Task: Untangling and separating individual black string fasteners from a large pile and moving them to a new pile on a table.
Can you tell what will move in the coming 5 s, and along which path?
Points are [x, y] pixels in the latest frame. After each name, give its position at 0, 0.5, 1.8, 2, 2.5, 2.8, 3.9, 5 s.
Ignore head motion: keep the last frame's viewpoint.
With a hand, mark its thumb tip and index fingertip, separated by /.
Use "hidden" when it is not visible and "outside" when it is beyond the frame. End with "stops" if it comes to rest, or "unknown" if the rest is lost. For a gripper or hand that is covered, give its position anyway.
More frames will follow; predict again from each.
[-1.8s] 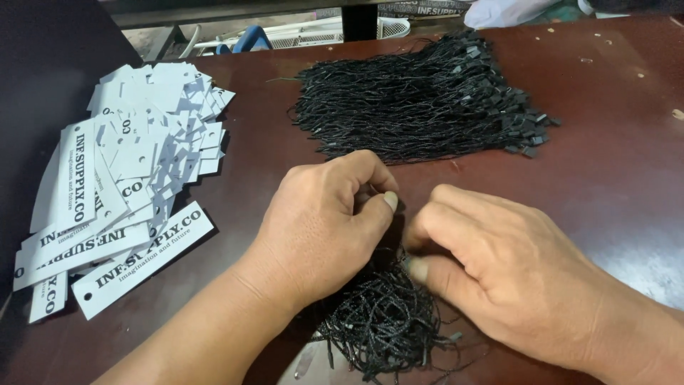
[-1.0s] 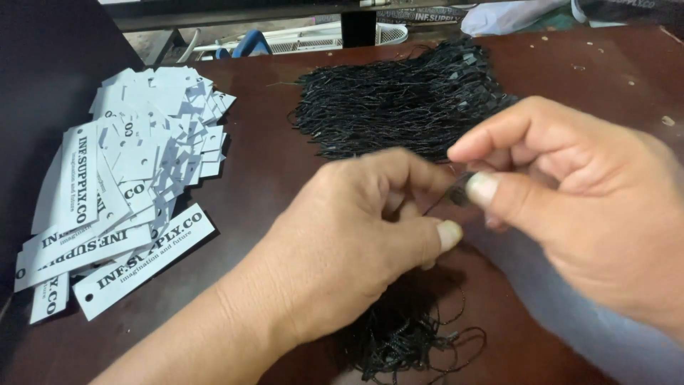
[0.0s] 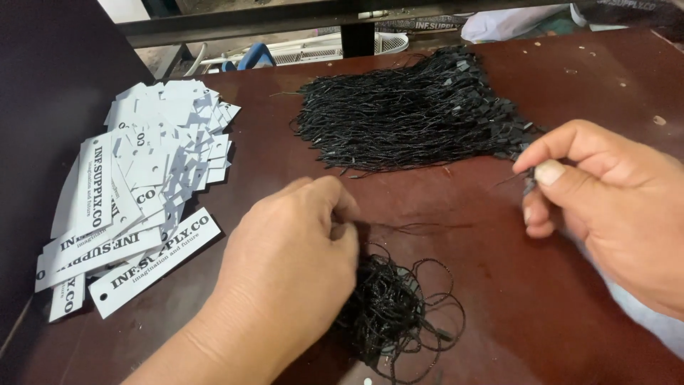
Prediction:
tangled clump of black string fasteners: [376, 305] [357, 302] stops
black string fastener: [470, 198] [461, 219] [424, 181] [424, 168] [424, 161] [430, 156] [426, 158] hidden
left hand: [337, 228]/[347, 233] [464, 230]/[452, 253] [323, 185]/[316, 200] [327, 173]/[319, 185] [329, 161]/[319, 174] [327, 155]/[316, 170] [322, 156]/[314, 171] [316, 149]/[312, 167]
right hand: [541, 170]/[521, 171] [471, 198]/[468, 192] [527, 166]/[529, 173] [524, 155]/[527, 164] [517, 148]/[525, 155] [533, 133]/[541, 134] [469, 216]/[465, 226] [489, 238]/[483, 231]

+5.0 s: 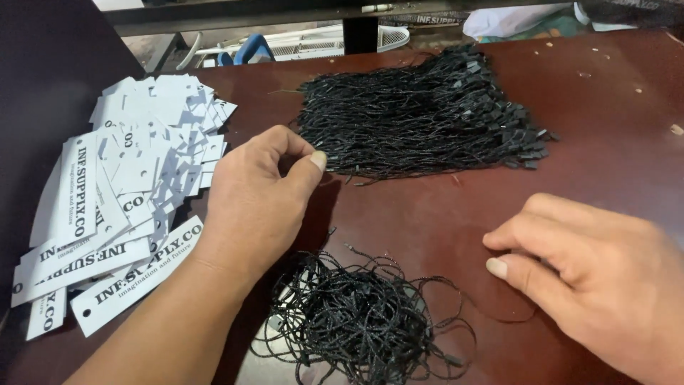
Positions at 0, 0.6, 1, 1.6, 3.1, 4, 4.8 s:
black string fastener: [502, 320] [504, 278] [482, 209] [473, 188] [426, 204] [432, 174] [447, 175]
left hand: [315, 156]/[311, 175] [362, 157]/[356, 173] [506, 206]/[498, 192] [404, 213]/[432, 235] [320, 199]/[320, 216] [332, 158]/[324, 153] [368, 195]/[369, 189]
right hand: [498, 256]/[492, 247] [513, 217]/[515, 240] [484, 151]/[475, 139] [544, 186]/[529, 176] [537, 194]/[527, 195] [527, 163]/[530, 161] [532, 159]/[540, 153]

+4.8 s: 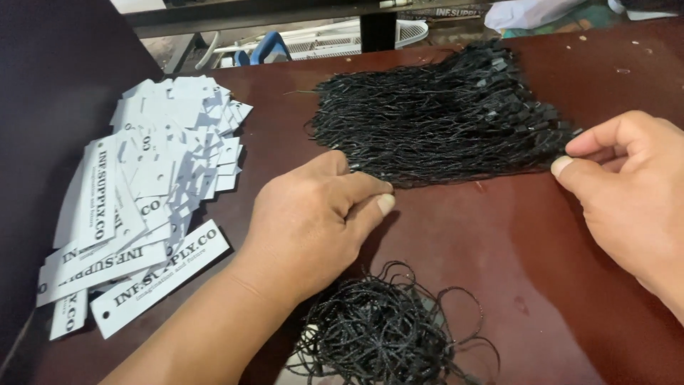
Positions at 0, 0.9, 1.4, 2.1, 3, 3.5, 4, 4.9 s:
tangled clump of black string fasteners: [376, 332] [376, 332] [376, 332] [376, 323] [393, 322] [413, 349] [410, 341] [412, 325]
black string fastener: hidden hidden hidden [426, 284] [447, 244] [475, 218] [458, 231] [438, 232]
left hand: [386, 198]/[387, 191] [364, 185]/[350, 201] [363, 184]/[353, 202] [357, 179]/[356, 195] [415, 198]/[414, 204] [490, 235]/[486, 233] [432, 229]/[438, 269] [388, 201]/[383, 186]
right hand: [562, 160]/[571, 154] [447, 282]/[434, 251] [437, 298]/[435, 292] [445, 287]/[440, 281] [481, 242]/[443, 227] [481, 210]/[492, 193] [490, 235]/[473, 225] [485, 236]/[484, 222]

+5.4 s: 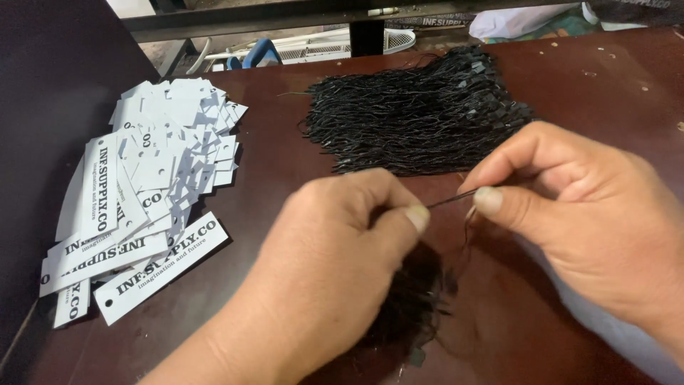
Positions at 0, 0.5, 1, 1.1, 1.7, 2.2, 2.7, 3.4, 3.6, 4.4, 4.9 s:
tangled clump of black string fasteners: [398, 297] [375, 301] [346, 290] [346, 290] [346, 290] [346, 290] [346, 290] [346, 290] [369, 295] [365, 296] [368, 289]
black string fastener: [444, 202] [448, 202] [457, 168] [453, 162] [474, 156] [438, 154] [431, 158] hidden hidden hidden hidden
left hand: [416, 216]/[417, 244] [404, 202]/[377, 170] [369, 178]/[383, 206] [350, 171]/[349, 208] [365, 193]/[330, 242] [337, 162]/[326, 178] [335, 167]/[328, 175] [367, 227]/[360, 232] [370, 244]/[359, 247] [361, 239]/[356, 249] [353, 227]/[341, 242]
right hand: [471, 200]/[474, 187] [529, 174]/[521, 164] [546, 141]/[543, 138] [570, 123]/[573, 123] [609, 111]/[605, 106] [544, 127]/[538, 131] [530, 138]/[523, 132] [437, 265]/[423, 236] [433, 276]/[443, 283] [435, 238]/[413, 234] [438, 224]/[414, 197]

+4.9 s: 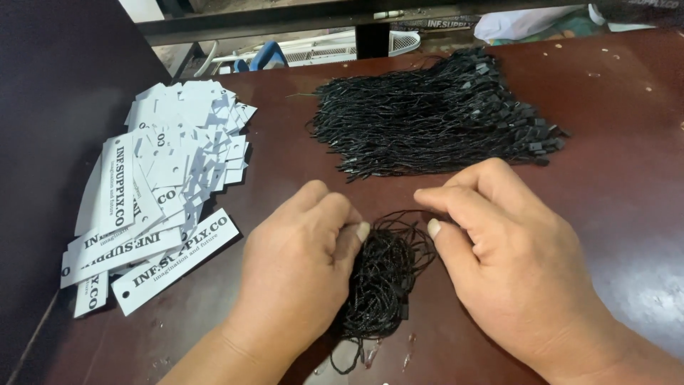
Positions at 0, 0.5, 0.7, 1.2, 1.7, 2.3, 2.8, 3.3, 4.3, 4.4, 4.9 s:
tangled clump of black string fasteners: [374, 283] [388, 289] [391, 288] [405, 287] [405, 301] [384, 281] [349, 271] [330, 275] stops
black string fastener: hidden hidden hidden hidden [413, 258] [418, 218] [437, 206] [448, 221] [432, 135] [432, 141] [431, 149]
left hand: [359, 225]/[347, 238] [379, 225]/[367, 221] [385, 248]/[358, 247] [391, 230]/[401, 235] [370, 256]/[407, 218] [350, 239]/[368, 239] [303, 227]/[327, 223] [487, 249]/[417, 132] [327, 140]/[336, 147] [328, 148]/[335, 143] [333, 156]/[337, 161]
right hand: [442, 221]/[419, 195] [399, 239]/[397, 229] [413, 234]/[424, 247] [417, 248]/[410, 219] [414, 258]/[413, 256] [477, 211]/[456, 201] [507, 178]/[497, 168] [452, 223]/[449, 199] [544, 126]/[533, 122] [541, 131]/[529, 127] [536, 137]/[521, 132]

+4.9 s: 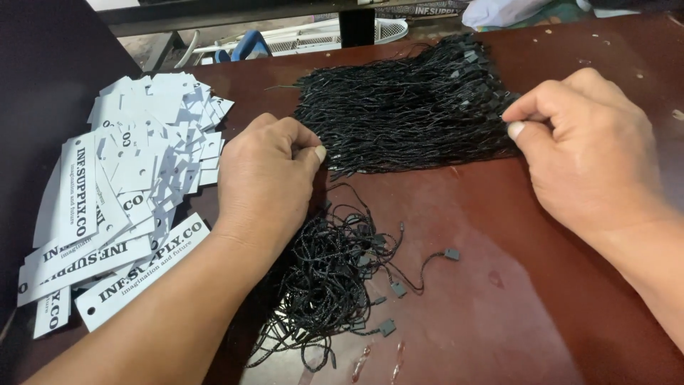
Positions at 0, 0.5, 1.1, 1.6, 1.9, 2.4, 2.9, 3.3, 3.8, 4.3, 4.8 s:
tangled clump of black string fasteners: [312, 280] [312, 280] [364, 299] [357, 302] [330, 300] [291, 315] stops
black string fastener: hidden hidden [395, 242] [404, 239] [422, 216] [450, 195] [429, 148] [422, 143] hidden hidden hidden
black string fastener: [419, 290] [419, 290] [419, 290] [419, 290] [419, 290] [419, 290] [419, 290] [419, 290] [419, 290] [441, 259] [416, 272]
left hand: [315, 150]/[318, 156] [329, 180]/[313, 192] [359, 247]/[343, 238] [318, 261]/[325, 262] [289, 249]/[291, 255] [427, 222]/[429, 246] [302, 167]/[318, 182] [317, 159]/[318, 163] [339, 191]/[350, 166] [441, 256]/[405, 258] [401, 194]/[405, 199]
right hand: [525, 126]/[510, 121] [539, 119]/[520, 118] [407, 253]/[397, 234] [443, 224]/[435, 224] [484, 187]/[474, 174] [512, 159]/[498, 159] [558, 116]/[555, 120] [530, 111]/[523, 116] [448, 263]/[444, 223] [455, 268]/[459, 245] [458, 262]/[481, 266]

